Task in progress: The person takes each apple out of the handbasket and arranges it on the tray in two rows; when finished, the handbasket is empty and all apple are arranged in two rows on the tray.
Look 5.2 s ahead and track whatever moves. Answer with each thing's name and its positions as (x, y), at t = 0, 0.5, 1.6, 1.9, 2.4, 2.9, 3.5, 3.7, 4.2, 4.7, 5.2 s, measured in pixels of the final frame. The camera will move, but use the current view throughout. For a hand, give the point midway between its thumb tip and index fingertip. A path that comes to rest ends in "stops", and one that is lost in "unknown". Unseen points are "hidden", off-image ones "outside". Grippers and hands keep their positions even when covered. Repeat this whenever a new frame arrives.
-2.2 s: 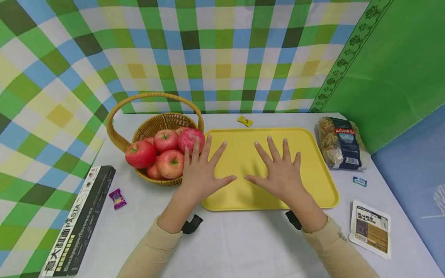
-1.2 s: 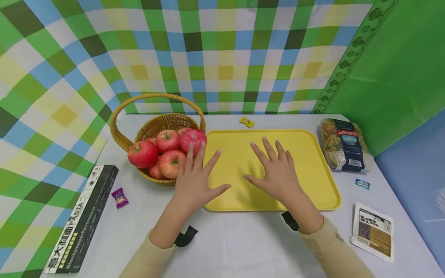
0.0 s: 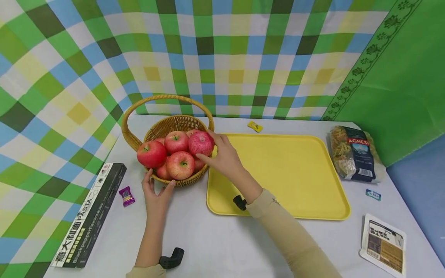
mottled pinkish-red apple: (201, 144) (201, 143) (219, 140) (233, 135) (226, 143) stops
right hand: (206, 143) (203, 140) (224, 140) (236, 135) (231, 142) (230, 143) (234, 142) (236, 141) (221, 144) (193, 161) (181, 166)

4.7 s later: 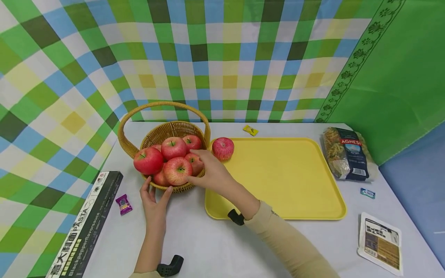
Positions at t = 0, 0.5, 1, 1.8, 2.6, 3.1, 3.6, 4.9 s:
red and yellow apple: (178, 171) (177, 171) (177, 171) (197, 166) (253, 146) stops
right hand: (190, 165) (179, 171) (179, 171) (200, 167) (256, 146) (257, 148) (256, 146) (241, 146)

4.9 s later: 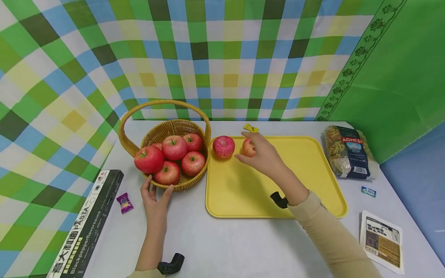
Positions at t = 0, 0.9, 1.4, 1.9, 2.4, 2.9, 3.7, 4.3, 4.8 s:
pale red apple: (175, 148) (175, 148) (174, 147) (173, 146) (174, 145) (184, 144) (218, 150) (274, 141) (285, 146)
right hand: (242, 145) (190, 148) (180, 142) (175, 144) (177, 143) (187, 141) (223, 150) (279, 141) (290, 144)

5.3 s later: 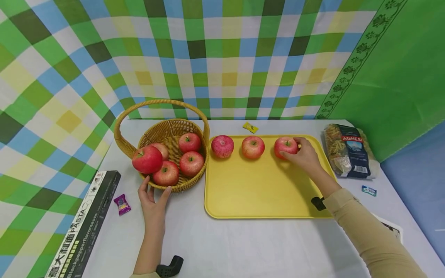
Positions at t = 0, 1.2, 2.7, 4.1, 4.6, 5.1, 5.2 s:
deep red apple: (147, 160) (147, 160) (147, 160) (215, 147) (277, 144) (318, 146) (317, 147)
right hand: (292, 145) (243, 149) (150, 159) (219, 148) (283, 143) (325, 144) (324, 145)

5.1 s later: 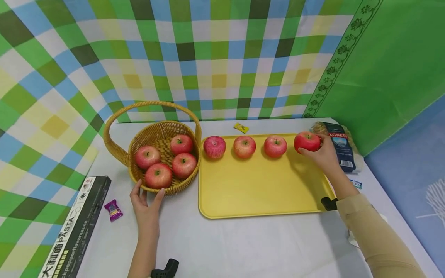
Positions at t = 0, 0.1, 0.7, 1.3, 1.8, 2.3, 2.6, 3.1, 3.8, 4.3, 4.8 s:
red apple: (184, 165) (184, 165) (184, 165) (184, 165) (184, 165) (184, 165) (184, 165) (177, 163) (177, 161) (205, 159) (216, 177)
right hand: (313, 141) (312, 142) (308, 143) (294, 127) (223, 147) (186, 156) (181, 157) (177, 162) (177, 160) (204, 158) (216, 179)

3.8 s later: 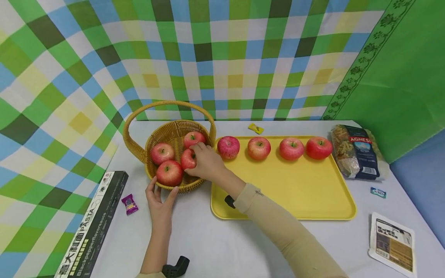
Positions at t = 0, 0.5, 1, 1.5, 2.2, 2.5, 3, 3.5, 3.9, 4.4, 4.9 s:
red apple: (191, 160) (219, 160) (229, 179) (227, 179) (231, 177) stops
streaked red apple: (170, 173) (170, 173) (170, 173) (170, 173) (170, 173) (170, 173) (169, 174) (169, 172) (170, 169) (171, 167) (173, 163)
right hand: (191, 159) (218, 159) (229, 180) (226, 180) (190, 167) (178, 168) (171, 172) (171, 171) (171, 167) (172, 165) (173, 162)

